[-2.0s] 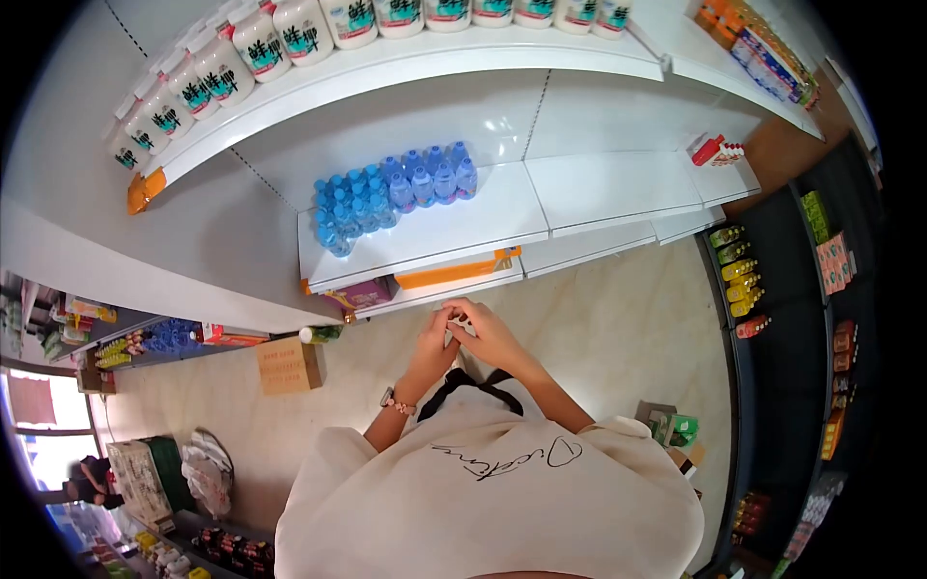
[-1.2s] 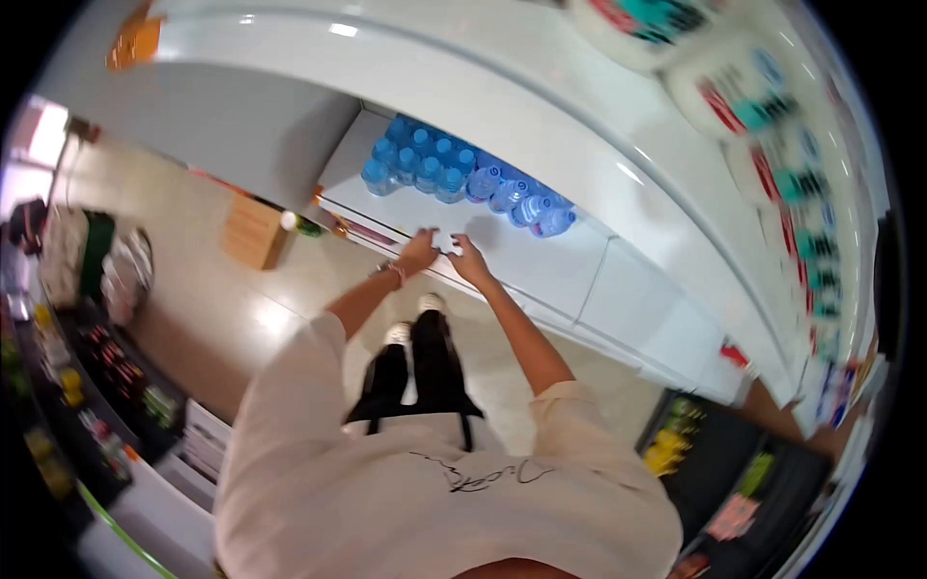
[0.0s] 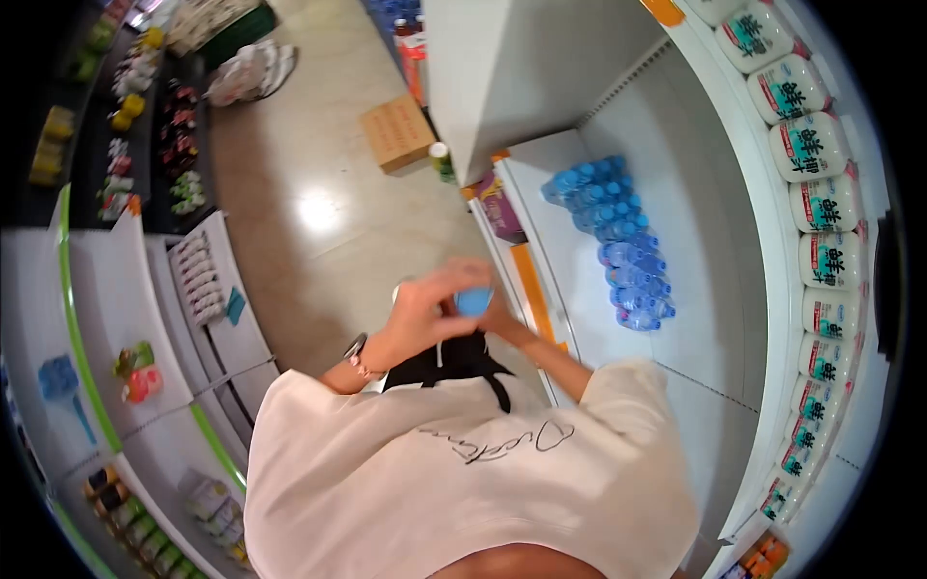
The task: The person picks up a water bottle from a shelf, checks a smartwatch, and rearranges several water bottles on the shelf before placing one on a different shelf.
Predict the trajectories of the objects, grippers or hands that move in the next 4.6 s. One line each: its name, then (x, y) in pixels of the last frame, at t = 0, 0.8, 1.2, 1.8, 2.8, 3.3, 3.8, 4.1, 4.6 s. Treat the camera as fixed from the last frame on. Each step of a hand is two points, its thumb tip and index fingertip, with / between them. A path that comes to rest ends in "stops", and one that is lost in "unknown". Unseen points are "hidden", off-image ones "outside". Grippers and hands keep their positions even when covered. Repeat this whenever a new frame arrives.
small water bottle with blue cap: (469, 303) (210, 421) (171, 416) (98, 325) (44, 352) (49, 359) stops
left hand: (473, 323)/(476, 286) (198, 491)/(165, 462) (154, 477)/(135, 454) (72, 351)/(70, 360) (34, 365)/(27, 377) (44, 364)/(37, 378) (46, 357)/(38, 372) (60, 336)/(53, 339) (89, 256)/(87, 250)
right hand: (447, 305)/(451, 272) (200, 492)/(168, 451) (149, 469)/(129, 426) (65, 341)/(62, 323) (34, 358)/(22, 352) (39, 362)/(28, 359) (39, 357)/(29, 358) (46, 325)/(42, 328) (77, 243)/(78, 244)

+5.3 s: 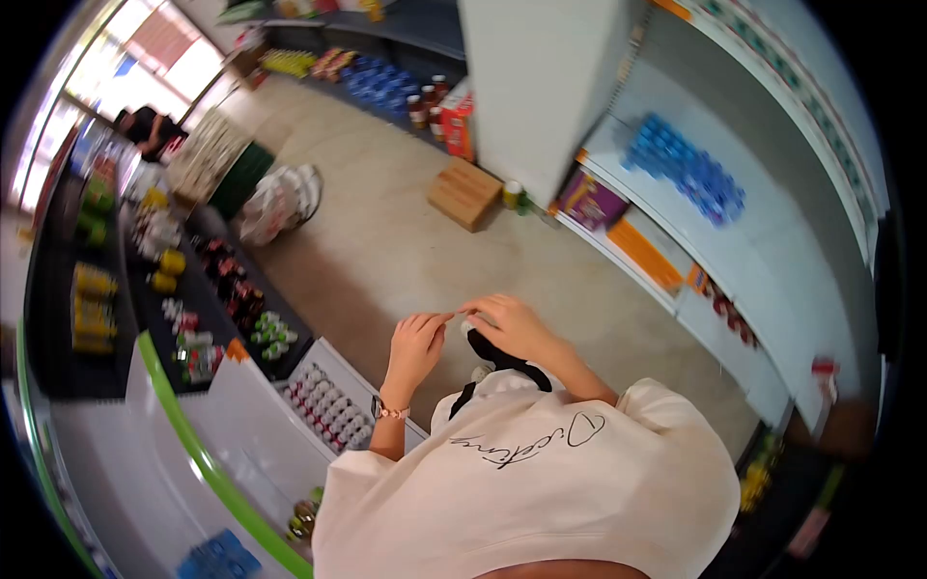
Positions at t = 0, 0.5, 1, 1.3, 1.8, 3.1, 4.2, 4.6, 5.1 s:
small water bottle with blue cap: (634, 156) (634, 156) (634, 156) (634, 156) (634, 156) (683, 152) (588, 342) (467, 459) (362, 523)
left hand: (445, 328)/(453, 317) (611, 348)/(620, 339) (677, 241)/(681, 235) (643, 210)/(645, 206) (621, 168)/(619, 155) (698, 160)/(686, 124) (609, 338)/(562, 353) (490, 452)/(432, 475) (385, 503)/(346, 530)
right hand: (476, 312)/(470, 306) (644, 339)/(645, 332) (702, 231)/(702, 224) (663, 218)/(660, 214) (635, 185)/(637, 178) (679, 161)/(681, 131) (604, 347)/(572, 339) (492, 457)/(444, 457) (387, 508)/(345, 513)

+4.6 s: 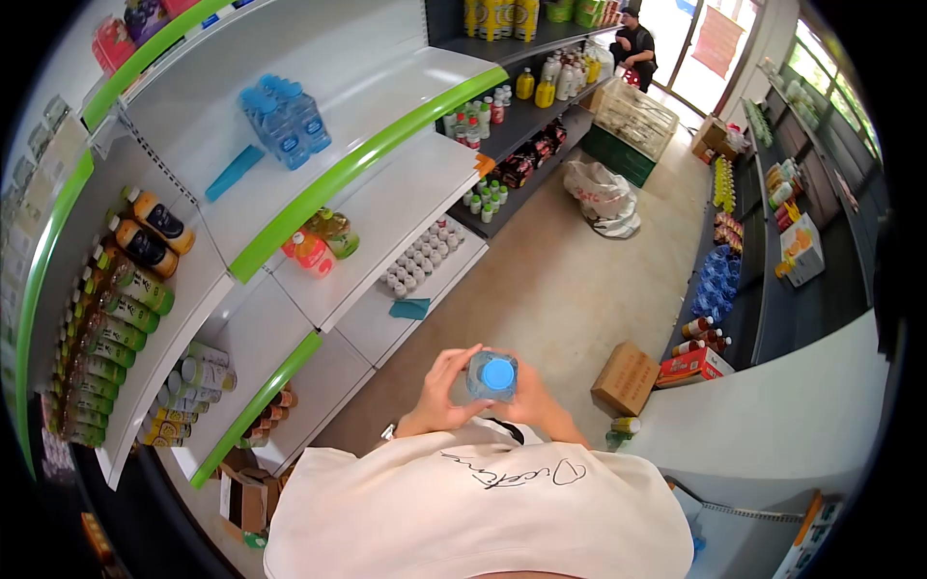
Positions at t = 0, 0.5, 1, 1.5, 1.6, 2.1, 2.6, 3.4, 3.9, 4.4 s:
small water bottle with blue cap: (492, 376) (431, 300) (384, 131) (343, 82) (335, 87) (298, 74) (292, 77) (311, 82) stops
left hand: (493, 398)/(478, 343) (425, 296)/(392, 252) (388, 111)/(356, 83) (372, 74)/(355, 67) (373, 75)/(352, 69) (339, 68)/(320, 69) (366, 75)/(342, 69) (343, 366)/(337, 365) (318, 498)/(315, 500) (361, 561)/(359, 561)
right hand: (479, 401)/(483, 356) (415, 298)/(408, 255) (389, 120)/(382, 88) (358, 78)/(354, 59) (352, 84)/(346, 65) (312, 78)/(311, 62) (297, 82)/(300, 60) (403, 478)/(410, 492) (548, 565)/(547, 563) outside

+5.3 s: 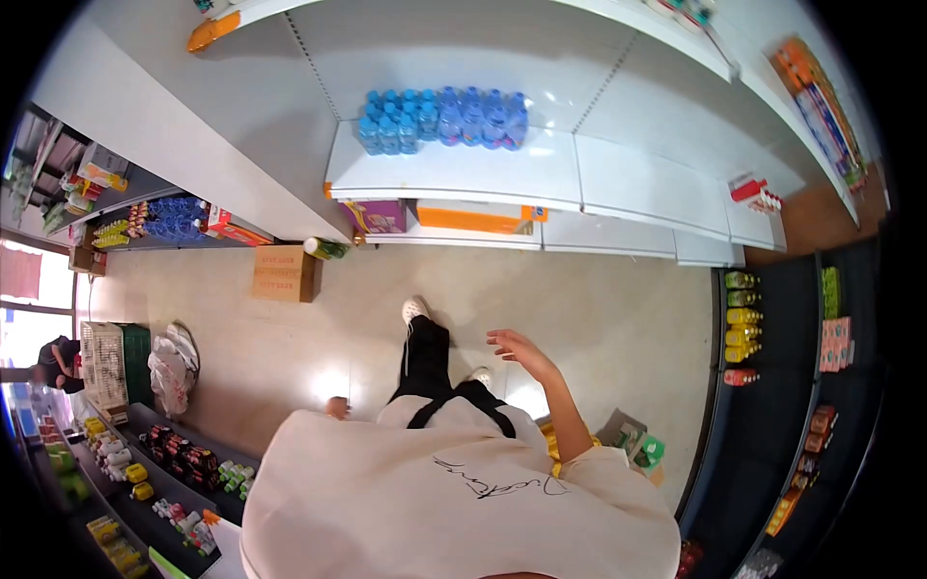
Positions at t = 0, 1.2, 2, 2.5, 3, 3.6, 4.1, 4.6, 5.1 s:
small water bottle with blue cap: (408, 133) (385, 91) (371, 156) (194, 223) (149, 551) outside outside outside outside
left hand: (352, 398)/(355, 404) (392, 109)/(390, 95) (404, 179)/(396, 167) (249, 247)/(220, 237) (255, 449)/(214, 454) (234, 521)/(224, 534) (195, 545)/(198, 563) outside outside
right hand: (498, 336)/(490, 333) (413, 119)/(407, 103) (417, 202)/(404, 185) (296, 240)/(273, 213) (231, 458)/(198, 432) (234, 524)/(208, 524) (194, 550)/(180, 556) outside outside

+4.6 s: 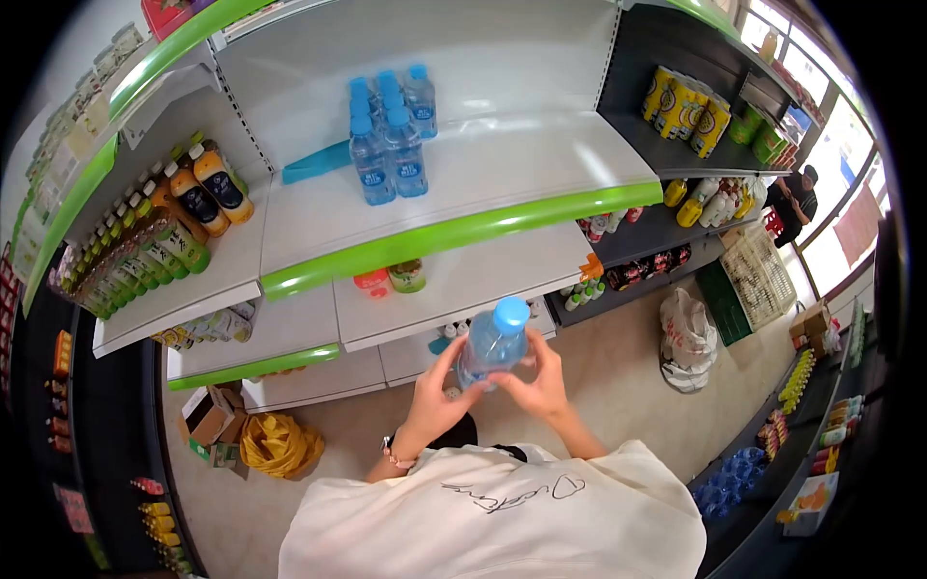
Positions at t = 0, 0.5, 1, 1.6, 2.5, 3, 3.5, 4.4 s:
small water bottle with blue cap: (492, 345) (435, 134) (427, 100) (440, 90) (518, 155) hidden hidden hidden
left hand: (485, 382)/(464, 333) (476, 228)/(447, 178) (464, 122)/(454, 119) (504, 118)/(472, 112) (521, 481)/(507, 475) (507, 566)/(491, 567) outside outside
right hand: (490, 375)/(510, 323) (443, 160)/(461, 132) (424, 123)/(443, 100) (433, 115)/(440, 86) (511, 497)/(486, 504) outside outside outside

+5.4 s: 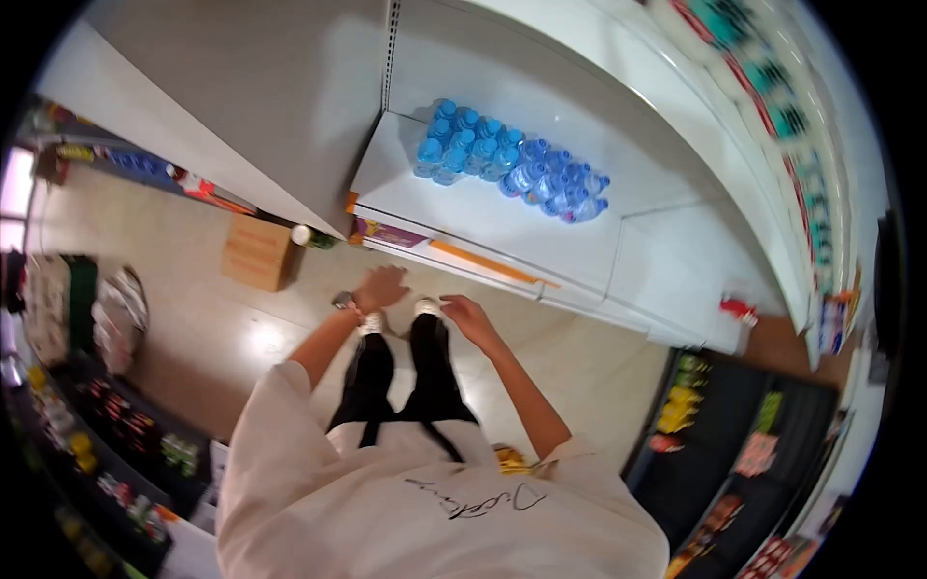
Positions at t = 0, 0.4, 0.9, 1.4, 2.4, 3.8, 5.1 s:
small water bottle with blue cap: (450, 165) (464, 166) (463, 225) (419, 373) (298, 525) outside outside
left hand: (411, 290)/(407, 271) (440, 190)/(434, 166) (450, 247)/(444, 207) (449, 446)/(395, 402) outside outside outside
right hand: (445, 304)/(441, 294) (452, 170)/(455, 149) (456, 225)/(453, 209) (453, 471)/(428, 443) outside outside outside

